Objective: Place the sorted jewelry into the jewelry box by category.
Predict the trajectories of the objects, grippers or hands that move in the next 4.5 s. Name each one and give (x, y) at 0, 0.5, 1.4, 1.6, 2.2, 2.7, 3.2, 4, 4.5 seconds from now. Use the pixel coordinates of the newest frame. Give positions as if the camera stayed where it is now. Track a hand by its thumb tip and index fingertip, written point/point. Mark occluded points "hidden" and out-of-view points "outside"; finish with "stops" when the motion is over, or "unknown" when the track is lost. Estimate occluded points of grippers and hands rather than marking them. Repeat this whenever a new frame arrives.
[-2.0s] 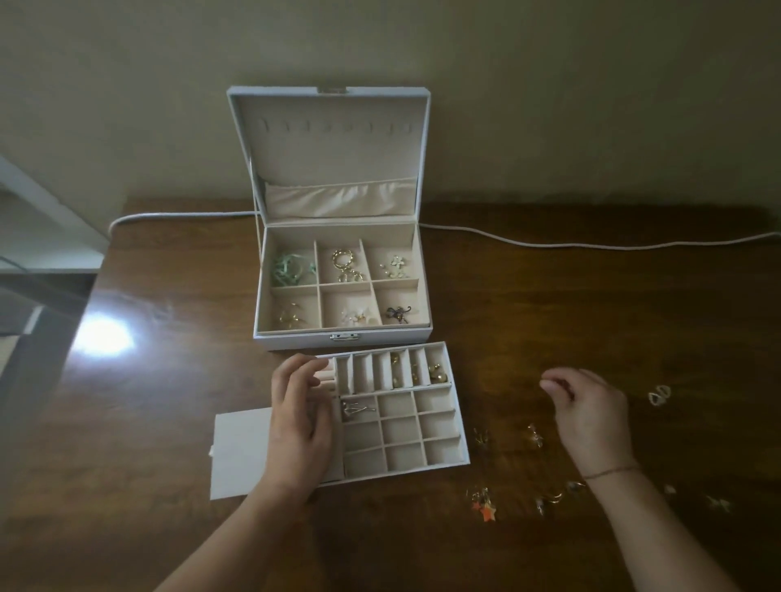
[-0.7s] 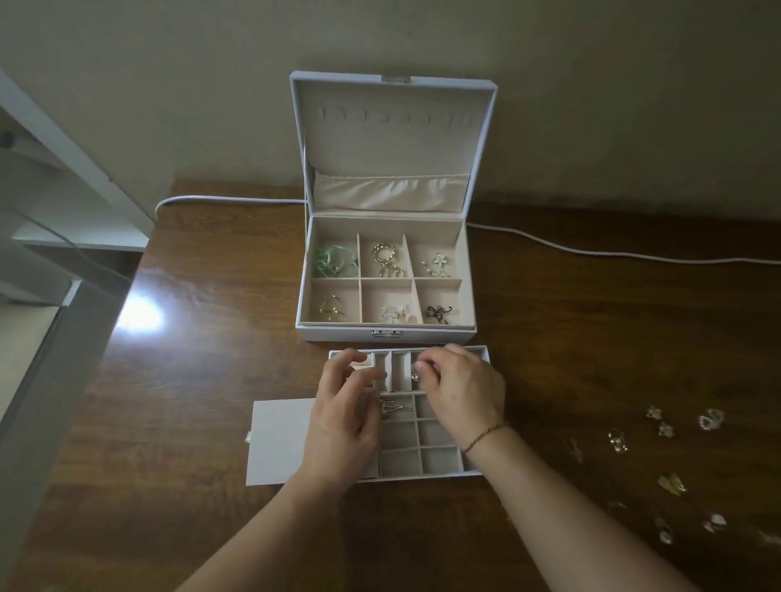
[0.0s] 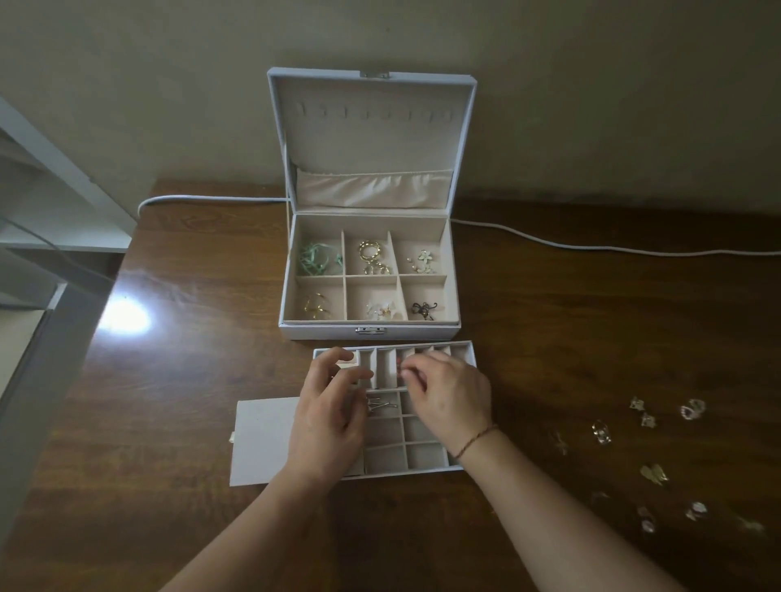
gold flower earrings: (642, 413) (642, 413) (602, 400) (593, 397) (492, 401) (415, 403) stops
gold pearl earrings: (560, 443) (560, 443) (560, 443) (560, 443) hidden hidden (560, 442) (559, 432) (453, 400)
left hand: (359, 392)/(369, 377) (391, 409)/(392, 392) (362, 394)/(370, 384) (355, 398)/(360, 388) (353, 396)/(361, 384) (356, 398)/(365, 386) (355, 401)/(358, 368) stops
right hand: (405, 368)/(400, 367) (539, 387)/(533, 380) (640, 416)/(634, 408) (597, 402)/(595, 391) (421, 402)/(412, 403) (478, 415)/(459, 403) (548, 440)/(566, 433) (569, 427)/(566, 427) (459, 390)/(458, 388)

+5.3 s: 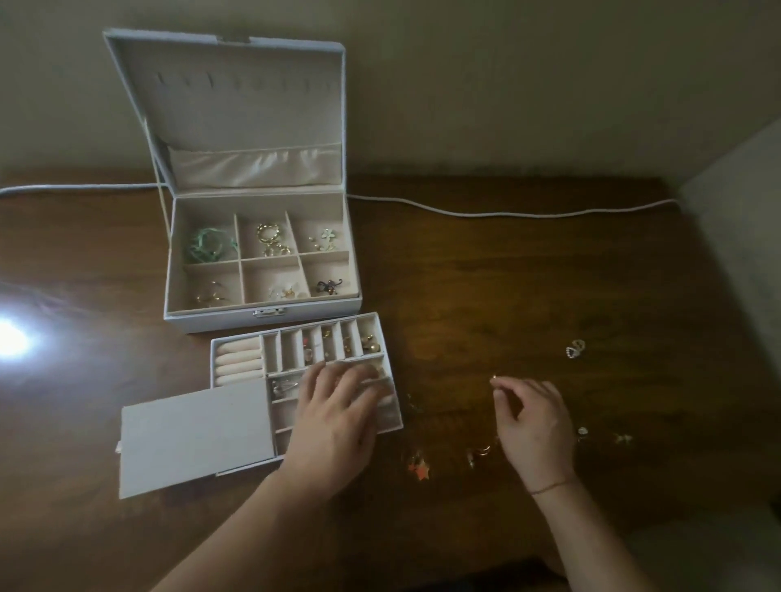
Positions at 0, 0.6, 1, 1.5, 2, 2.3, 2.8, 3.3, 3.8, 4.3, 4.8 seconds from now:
round silver earrings: (494, 378) (504, 386) hidden hidden hidden (294, 412) stops
heart-shaped earrings: (575, 349) (575, 349) (575, 349) (575, 349) (575, 349) (575, 349) (575, 349) (575, 349) (574, 351) (564, 344) (354, 395)
left hand: (374, 412)/(385, 390) (511, 382)/(508, 360) (509, 386)/(509, 384) (461, 388)/(459, 388) (275, 409)/(276, 408) (263, 414)/(272, 408) (447, 397)/(452, 383) (553, 370)/(544, 343) (555, 366)/(550, 342) (516, 371)/(520, 351) (336, 429)/(314, 379)
right hand: (498, 392)/(492, 380) (542, 397)/(541, 377) (521, 400)/(512, 385) (507, 392)/(502, 386) (296, 410)/(297, 410) (316, 410)/(306, 403) (467, 397)/(459, 385) (570, 358)/(586, 324) (567, 351)/(569, 339) (559, 349)/(558, 337) (346, 405)/(347, 399)

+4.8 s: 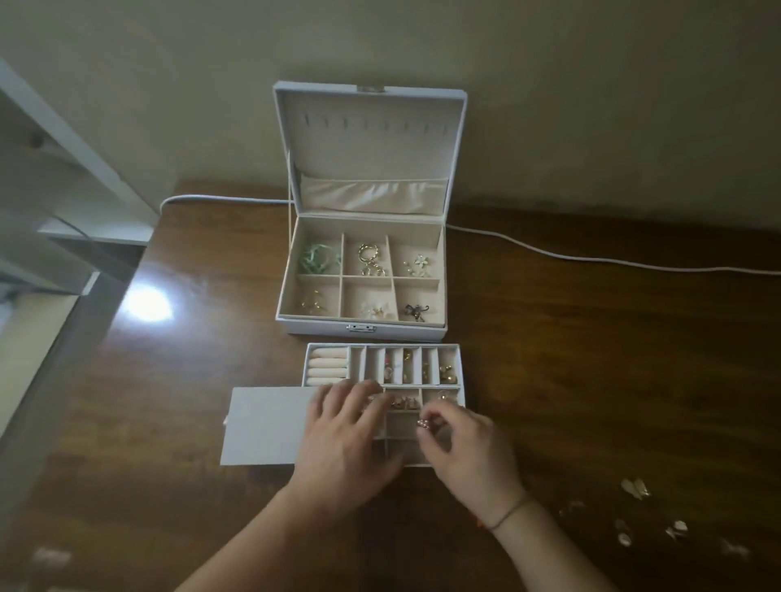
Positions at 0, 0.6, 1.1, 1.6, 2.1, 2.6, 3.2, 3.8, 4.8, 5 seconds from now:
heart-shaped earrings: (426, 422) (406, 420) stops
gold wing-shaped earrings: (636, 488) (636, 488) (636, 488) (632, 488) (634, 479) (462, 396) (372, 359) (370, 366) stops
left hand: (405, 451)/(391, 398) (387, 472)/(353, 395) (500, 507)/(501, 458) (533, 500)/(533, 466) (507, 489)/(516, 481) (384, 420)/(388, 398) (367, 403)/(368, 380) (372, 405)/(367, 374) (677, 585)/(665, 578) outside/(672, 589)
right hand: (418, 431)/(419, 425) (408, 432)/(406, 419) (573, 499)/(559, 477) (621, 491)/(633, 475) (641, 474)/(640, 464) (470, 389)/(464, 381) (382, 356)/(374, 356) (386, 394)/(379, 371) (731, 554)/(742, 531) (732, 551)/(726, 537)

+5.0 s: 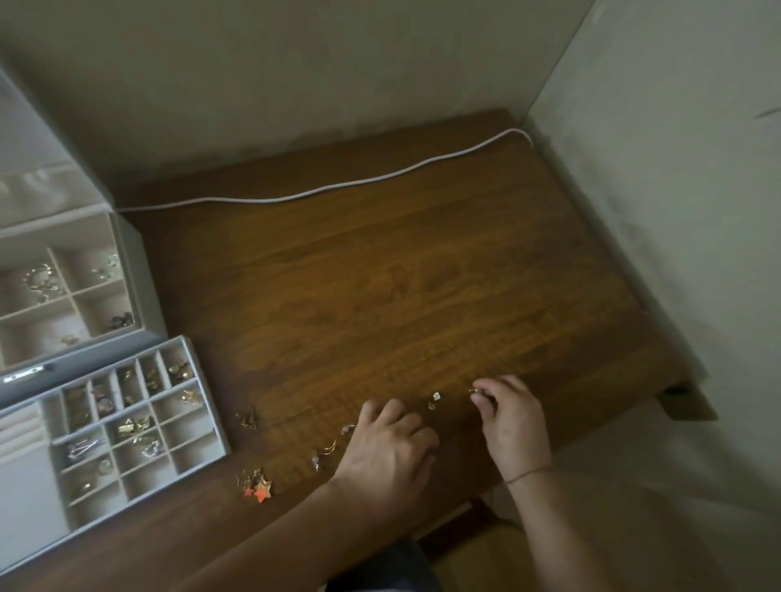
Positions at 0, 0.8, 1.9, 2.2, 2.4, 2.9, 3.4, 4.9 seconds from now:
small gold bow earrings: (475, 391) (446, 380) stops
curved dangling earrings: (331, 447) (331, 447) (338, 445) (284, 425) (181, 423) (187, 430) stops
dark bronze earrings: (248, 417) (248, 417) (248, 417) (248, 417) (248, 417) (248, 417) (248, 417) (211, 426)
left hand: (432, 459)/(431, 454) (278, 432)/(284, 417) (159, 528)/(172, 520) (131, 515)/(144, 510) (118, 499)/(126, 496) (136, 475)/(142, 458) (152, 468)/(157, 438) (2, 533)/(2, 497)
right hand: (477, 394)/(475, 384) (453, 382)/(449, 365) (361, 464)/(351, 453) (305, 433)/(293, 436) (187, 426)/(184, 430) (202, 420)/(193, 416) (257, 412)/(249, 387) (221, 428)/(207, 413)

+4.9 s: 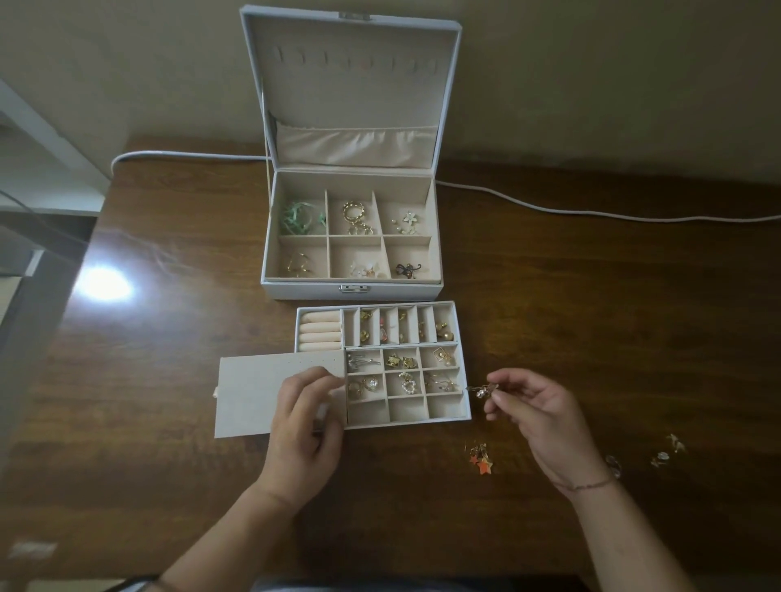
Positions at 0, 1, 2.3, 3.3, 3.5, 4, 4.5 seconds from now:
dark bronze earrings: (482, 392) (369, 412) stops
orange star earrings: (481, 460) (481, 460) (473, 449) (512, 448) (504, 451) (488, 426) (441, 329)
left hand: (332, 405)/(341, 378) (317, 399)/(323, 368) (444, 500)/(461, 500) (458, 481)/(478, 473) (477, 454)/(483, 421) (484, 430)/(484, 423) (425, 347)/(428, 335)
right hand: (491, 398)/(485, 380) (372, 410)/(363, 390) (478, 450)/(471, 439) (519, 452)/(516, 445) (516, 454)/(512, 445) (494, 427)/(491, 420) (449, 327)/(443, 316)

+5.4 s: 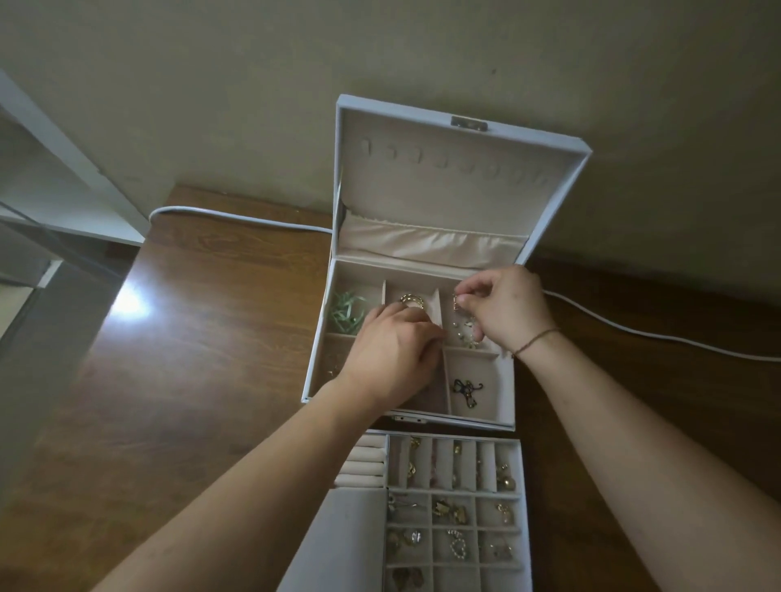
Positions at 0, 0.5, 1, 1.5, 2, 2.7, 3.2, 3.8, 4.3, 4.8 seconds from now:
white square stud earrings: outside outside outside outside outside outside outside (474, 512) (398, 467) (396, 475)
left hand: (434, 342)/(439, 342) (412, 314)/(423, 310) (480, 401)/(490, 395) outside outside outside outside (385, 533)/(374, 487) (375, 534)/(358, 480) (375, 533)/(375, 484)
right hand: (462, 296)/(455, 294) (463, 296)/(447, 291) (603, 407)/(598, 386) outside outside outside outside (463, 517)/(459, 499) (397, 472)/(382, 453) (403, 475)/(392, 460)

